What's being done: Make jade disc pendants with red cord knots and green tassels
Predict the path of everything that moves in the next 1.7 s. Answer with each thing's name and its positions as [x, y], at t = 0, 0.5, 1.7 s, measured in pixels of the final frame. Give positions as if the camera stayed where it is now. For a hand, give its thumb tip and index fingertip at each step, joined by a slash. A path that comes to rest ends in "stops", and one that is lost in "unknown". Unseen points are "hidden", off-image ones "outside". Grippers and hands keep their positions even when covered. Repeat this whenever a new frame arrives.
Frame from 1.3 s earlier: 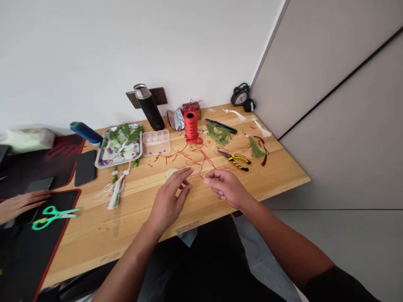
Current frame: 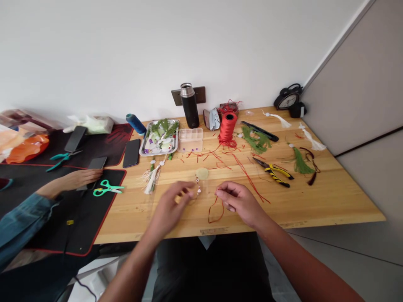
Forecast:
left hand: [190, 189]/[192, 186] [140, 155]/[130, 153] [144, 151]/[127, 152]

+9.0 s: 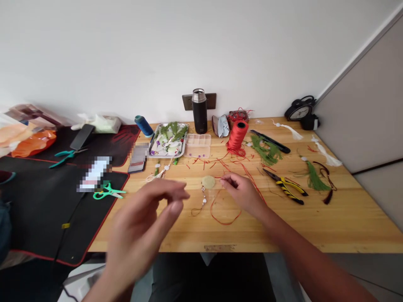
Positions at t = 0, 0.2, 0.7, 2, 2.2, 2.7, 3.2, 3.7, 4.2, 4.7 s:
short red cord piece: [220, 211] [219, 213] [216, 214] [223, 225] [223, 225] [222, 223] [223, 223] [223, 220] [224, 216] [219, 212]
left hand: [174, 205]/[175, 189] [188, 186]/[189, 184] [189, 199]/[192, 198] [201, 190]/[200, 196] [200, 188]/[199, 194] [198, 185]/[197, 190] [201, 188]/[201, 191] [201, 185]/[198, 191] [201, 183]/[200, 188] [184, 171]/[184, 174]
right hand: [222, 181]/[221, 183] [216, 181]/[216, 184] [213, 182]/[216, 186] [207, 194]/[206, 197] [206, 193]/[205, 196] [209, 191]/[208, 194] [210, 192]/[209, 195] [214, 190]/[211, 192] [205, 188]/[202, 183] [201, 180]/[200, 182]

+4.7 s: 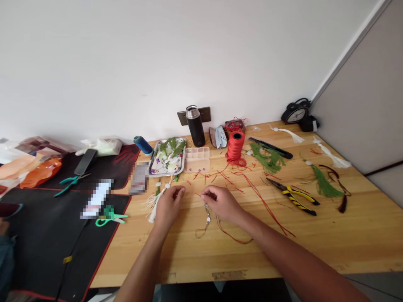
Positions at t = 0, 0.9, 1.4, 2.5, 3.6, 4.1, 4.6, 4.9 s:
short red cord piece: [224, 232] [225, 233] [229, 234] [227, 227] [214, 206] [215, 209] [215, 211] [216, 213]
green lighter: [176, 178] [181, 188] [183, 193] [190, 178] stops
left hand: [185, 189]/[185, 191] [177, 195]/[177, 189] [182, 197]/[180, 195] [195, 177]/[198, 176] [198, 180]/[201, 177] unknown
right hand: [203, 197]/[202, 199] [207, 196]/[206, 199] [210, 195]/[209, 198] [212, 187]/[213, 189] [210, 183]/[212, 186] unknown

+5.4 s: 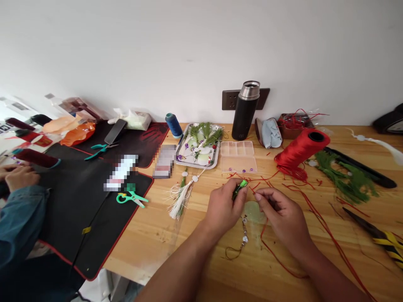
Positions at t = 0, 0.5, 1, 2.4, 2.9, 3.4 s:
short red cord piece: [267, 247] [269, 248] [275, 254] [279, 251] stops
left hand: [245, 189]/[246, 186] [246, 190]/[247, 187] [250, 188]/[248, 188] [257, 192]/[240, 198] [253, 191]/[240, 197] [253, 190]/[248, 184]

